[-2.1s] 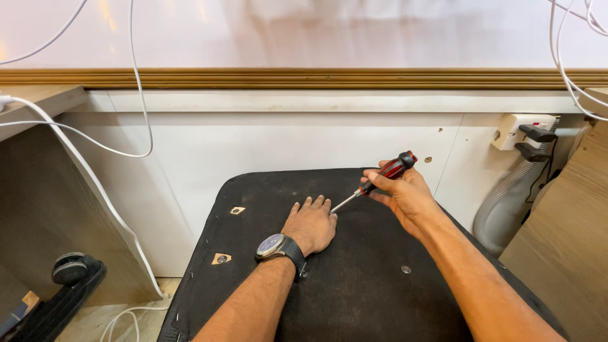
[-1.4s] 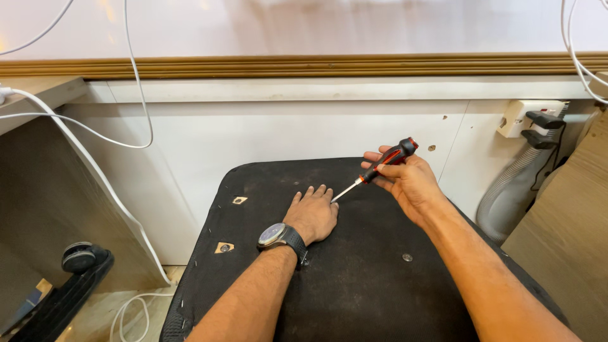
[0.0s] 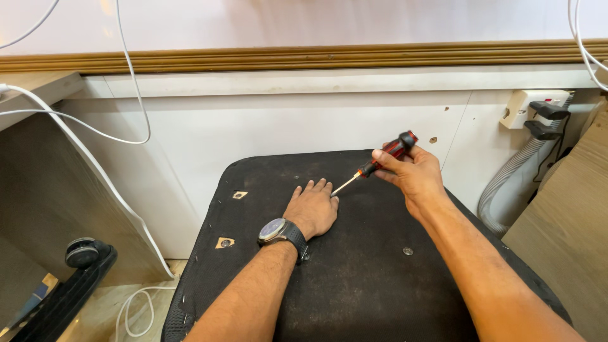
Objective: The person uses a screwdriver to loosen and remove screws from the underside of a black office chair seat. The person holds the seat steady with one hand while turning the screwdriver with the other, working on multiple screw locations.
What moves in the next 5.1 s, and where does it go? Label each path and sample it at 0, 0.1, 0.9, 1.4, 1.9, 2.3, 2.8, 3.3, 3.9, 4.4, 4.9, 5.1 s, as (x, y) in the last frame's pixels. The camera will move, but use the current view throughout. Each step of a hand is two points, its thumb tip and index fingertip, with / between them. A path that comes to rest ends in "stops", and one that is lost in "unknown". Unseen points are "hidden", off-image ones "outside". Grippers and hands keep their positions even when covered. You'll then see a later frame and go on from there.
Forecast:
right hand: (381, 156)/(387, 150) (378, 155)/(384, 149) (377, 156)/(383, 148) (375, 158)/(377, 148) (375, 157)/(384, 151) (374, 160)/(380, 148) (372, 158)/(377, 151) (375, 161)/(378, 148) (376, 158)/(382, 154) (376, 159)/(378, 143) (377, 161)/(379, 154) (375, 159)/(376, 144)

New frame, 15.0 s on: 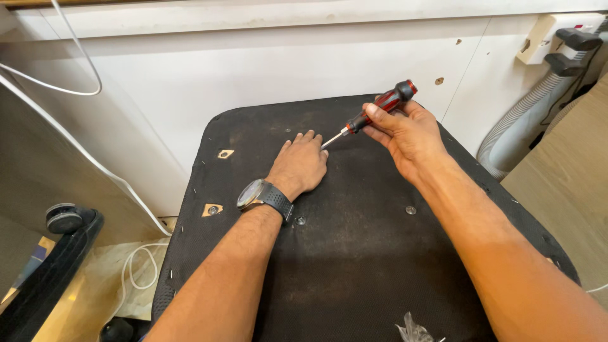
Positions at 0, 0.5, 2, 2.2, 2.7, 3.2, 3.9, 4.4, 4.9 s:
red and black screwdriver: (372, 112) (370, 119) (366, 112) (369, 112) (367, 113) (387, 100) (398, 117) (383, 102) (375, 106)
left hand: (324, 152)/(317, 135) (323, 154)/(316, 146) (319, 149)/(313, 149) (321, 147)/(314, 147) (324, 145)/(316, 144) (316, 144)/(291, 108) (324, 129)/(307, 115) (351, 136)/(342, 137) (335, 143)/(327, 140)
right hand: (374, 110)/(378, 104) (374, 118)/(371, 103) (366, 104)/(364, 99) (370, 107)/(370, 96) (365, 101)/(365, 105) (390, 79)/(394, 83) (397, 87)/(398, 86) (389, 87)/(395, 72) (376, 101)/(382, 81)

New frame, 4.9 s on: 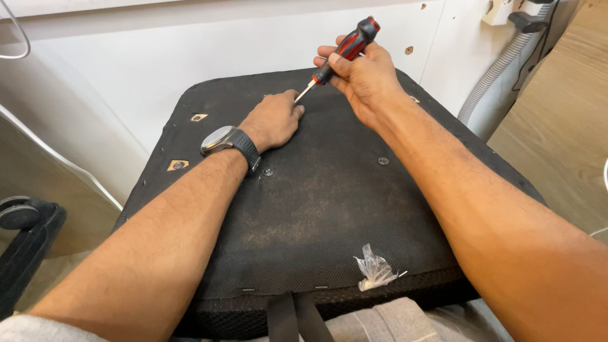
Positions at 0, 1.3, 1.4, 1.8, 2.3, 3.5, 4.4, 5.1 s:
left hand: (301, 108)/(294, 108) (292, 113)/(287, 116) (293, 114)/(288, 117) (291, 117)/(287, 112) (291, 115)/(288, 103) (291, 114)/(284, 112) (288, 113)/(282, 115) (294, 115)/(293, 109)
right hand: (335, 53)/(341, 36) (332, 51)/(337, 40) (328, 53)/(339, 45) (324, 54)/(333, 48) (325, 60)/(337, 55) (329, 66)/(333, 59) (332, 55)/(338, 53) (329, 41)/(345, 34)

